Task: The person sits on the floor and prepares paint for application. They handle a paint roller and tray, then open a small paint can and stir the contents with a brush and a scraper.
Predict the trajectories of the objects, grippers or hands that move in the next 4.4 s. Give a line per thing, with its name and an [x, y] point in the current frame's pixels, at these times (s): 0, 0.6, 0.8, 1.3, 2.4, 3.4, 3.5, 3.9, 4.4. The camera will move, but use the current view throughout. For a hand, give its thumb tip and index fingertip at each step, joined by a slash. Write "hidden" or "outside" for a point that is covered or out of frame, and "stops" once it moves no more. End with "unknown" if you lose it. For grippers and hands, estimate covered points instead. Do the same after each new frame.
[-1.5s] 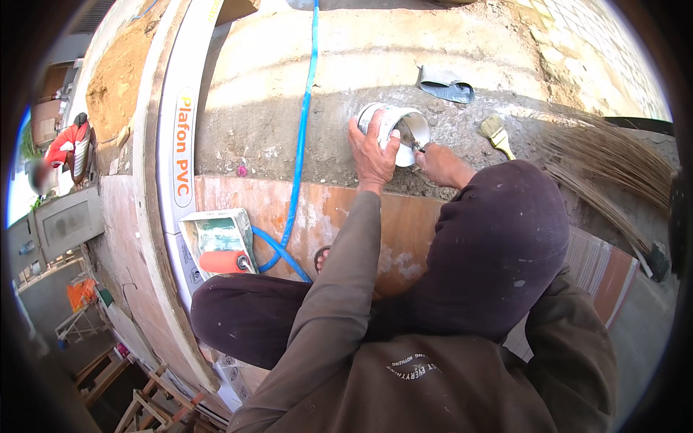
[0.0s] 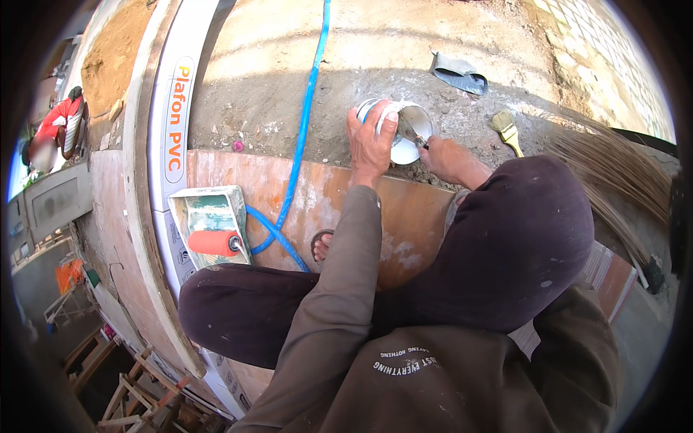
small white paint can: [396, 130] [400, 132] [385, 139] [397, 119] [389, 123] [381, 127] [387, 120] [388, 118] [381, 114]
metal scraper with dark handle: [416, 139] [409, 143] [395, 137] [417, 124] [404, 149] [396, 146] [399, 138] [389, 118] [382, 119]
left hand: [400, 117]/[390, 101] [382, 116]/[371, 110] [384, 122]/[354, 109] [402, 114]/[367, 91] [376, 123]/[352, 106] [377, 129]/[355, 103] [375, 125]/[356, 104] [380, 124]/[360, 101] [372, 117]/[357, 100]
right hand: [424, 147]/[437, 148] [412, 151]/[423, 151] [407, 146]/[417, 135] [422, 131]/[436, 135] [405, 144]/[412, 163] [401, 148]/[417, 166] [403, 145]/[417, 157] [410, 133]/[395, 124] [402, 126]/[392, 122]

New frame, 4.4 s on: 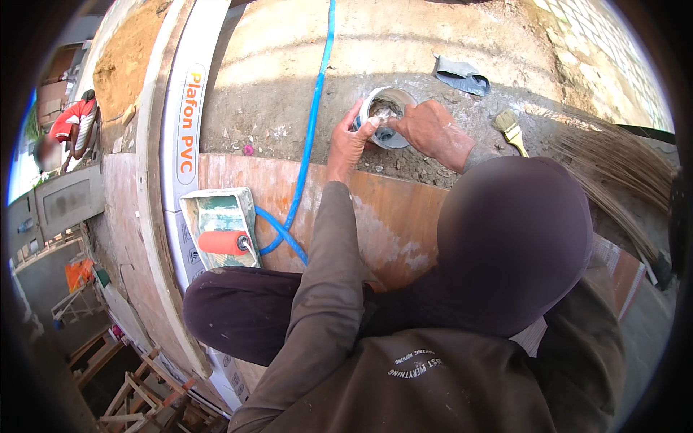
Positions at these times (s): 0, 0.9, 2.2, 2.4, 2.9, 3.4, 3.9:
small white paint can: [388, 116] [393, 114] [399, 120] [400, 123] [403, 126] [394, 124] [384, 124]
metal scraper with dark handle: [389, 120] [395, 119] [416, 111] [415, 138] [423, 137] [412, 139] [392, 113]
left hand: [378, 118]/[364, 102] [384, 117]/[366, 101] [400, 121]/[377, 100] [401, 125]/[378, 103] [403, 127]/[378, 101] [385, 129]/[366, 107] [371, 118]/[356, 105]
right hand: [408, 127]/[398, 123] [416, 128]/[407, 122] [424, 129]/[438, 123] [422, 141]/[436, 153] [427, 137]/[441, 138] [415, 141]/[429, 149] [408, 128]/[406, 112]

